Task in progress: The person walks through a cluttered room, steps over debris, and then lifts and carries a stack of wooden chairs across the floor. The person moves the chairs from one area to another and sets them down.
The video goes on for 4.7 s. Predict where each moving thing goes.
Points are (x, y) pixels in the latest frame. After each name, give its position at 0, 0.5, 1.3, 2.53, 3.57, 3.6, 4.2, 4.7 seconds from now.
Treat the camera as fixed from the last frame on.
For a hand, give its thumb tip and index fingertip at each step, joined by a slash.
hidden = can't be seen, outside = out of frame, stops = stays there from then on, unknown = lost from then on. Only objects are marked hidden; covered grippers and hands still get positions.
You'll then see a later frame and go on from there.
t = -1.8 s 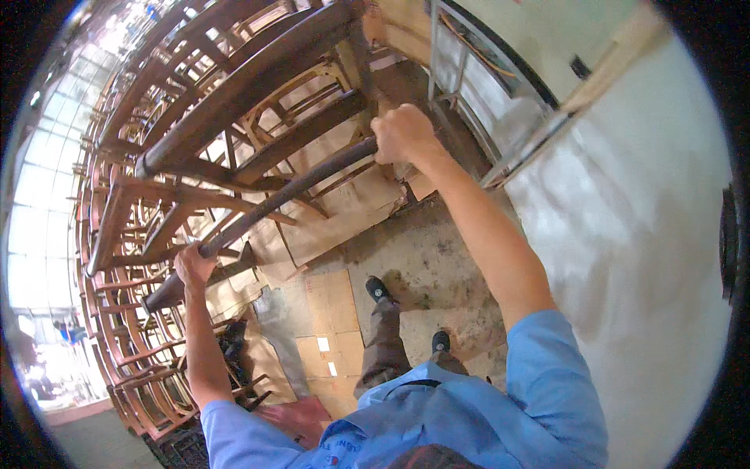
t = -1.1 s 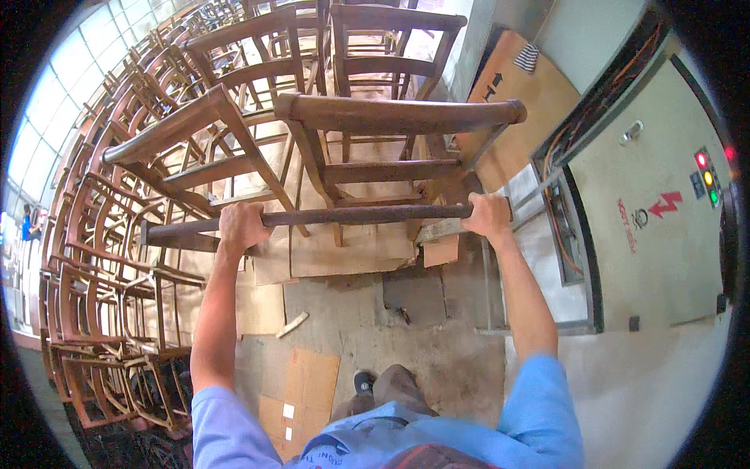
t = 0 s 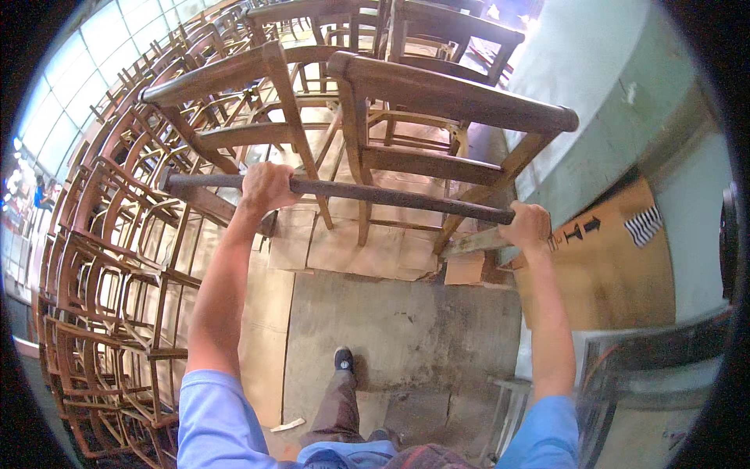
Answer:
flat cart loaded with wooden chairs: (352, 158) (318, 192) (257, 279) (164, 336) (140, 361) (136, 362) (121, 362) (125, 323)
left hand: (294, 188)/(286, 183) (269, 218)/(262, 211) (207, 265)/(202, 255) (150, 301)/(152, 296) (129, 317)/(130, 312) (126, 318)/(127, 313) (120, 325)/(121, 320) (123, 281)/(127, 277)
right hand: (498, 222)/(514, 216) (471, 280)/(485, 275) (389, 392)/(405, 395) (256, 457)/(264, 459) (193, 448)/(202, 457) (189, 447)/(198, 457) (181, 468)/outside (187, 463)/outside

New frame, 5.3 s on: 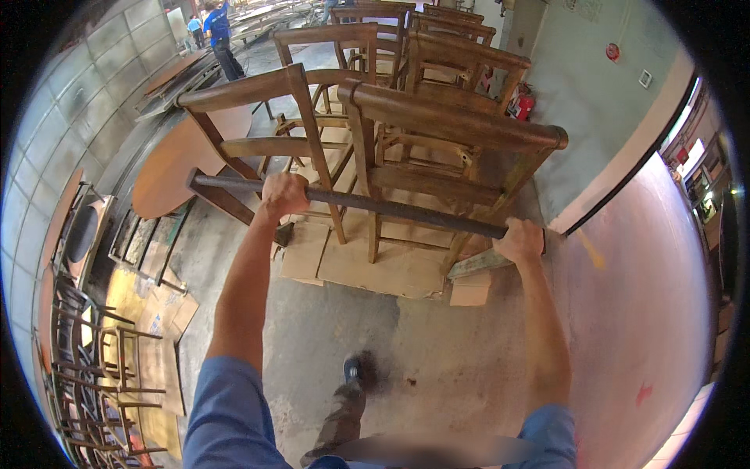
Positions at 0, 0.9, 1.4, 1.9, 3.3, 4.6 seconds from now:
flat cart loaded with wooden chairs: (373, 176) (298, 104) (285, 113) (269, 123) (253, 131) (280, 84)
left hand: (302, 199)/(301, 194) (268, 117)/(268, 115) (260, 123)/(261, 121) (249, 132)/(251, 130) (241, 135)/(243, 133) (263, 91)/(264, 89)
right hand: (497, 239)/(510, 228) (349, 143)/(361, 139) (324, 157)/(333, 153) (299, 171)/(305, 168) (257, 171)/(263, 171) (286, 113)/(293, 114)

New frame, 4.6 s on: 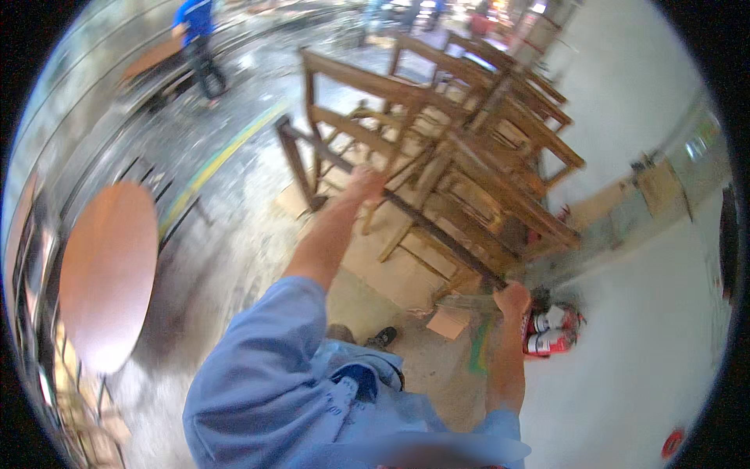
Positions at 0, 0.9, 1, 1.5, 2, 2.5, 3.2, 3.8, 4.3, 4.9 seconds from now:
flat cart loaded with wooden chairs: (428, 185) (470, 150) (468, 139) (504, 129) (571, 272) outside hidden hidden hidden hidden
left hand: (378, 198)/(372, 187) (442, 163)/(435, 160) (449, 159)/(444, 156) (505, 143)/(496, 136) (509, 329)/(507, 319) outside unknown
right hand: (494, 287)/(506, 286) (547, 226)/(556, 227) (548, 216)/(556, 216) (587, 202)/(592, 197) (621, 354)/(628, 344) outside unknown

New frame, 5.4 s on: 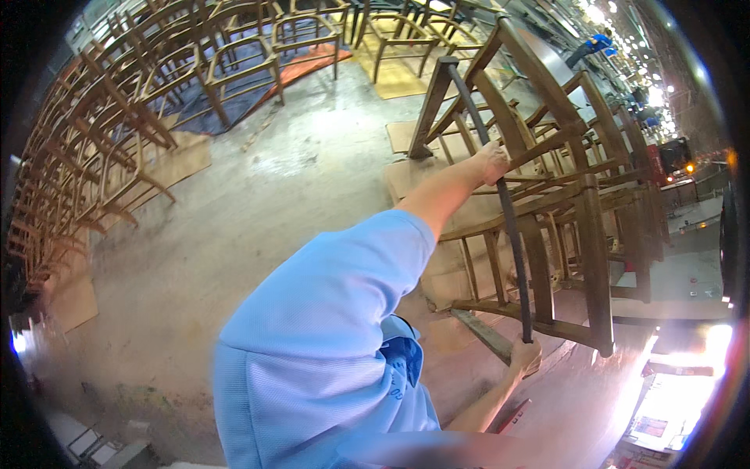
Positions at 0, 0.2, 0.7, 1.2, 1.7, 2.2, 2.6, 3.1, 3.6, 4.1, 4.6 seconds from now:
flat cart loaded with wooden chairs: (527, 205) (473, 210) (323, 321) (185, 385) (111, 407) (70, 408) hidden hidden hidden hidden hidden
left hand: (488, 178)/(489, 174) (430, 187)/(432, 183) (273, 285)/(275, 280) (153, 352)/(155, 349) (90, 371)/(92, 369) (56, 362)/(56, 360) unknown
right hand: (522, 333)/(527, 335) (476, 358)/(484, 360) (340, 449)/(350, 452) outside outside (104, 456)/(105, 460) unknown

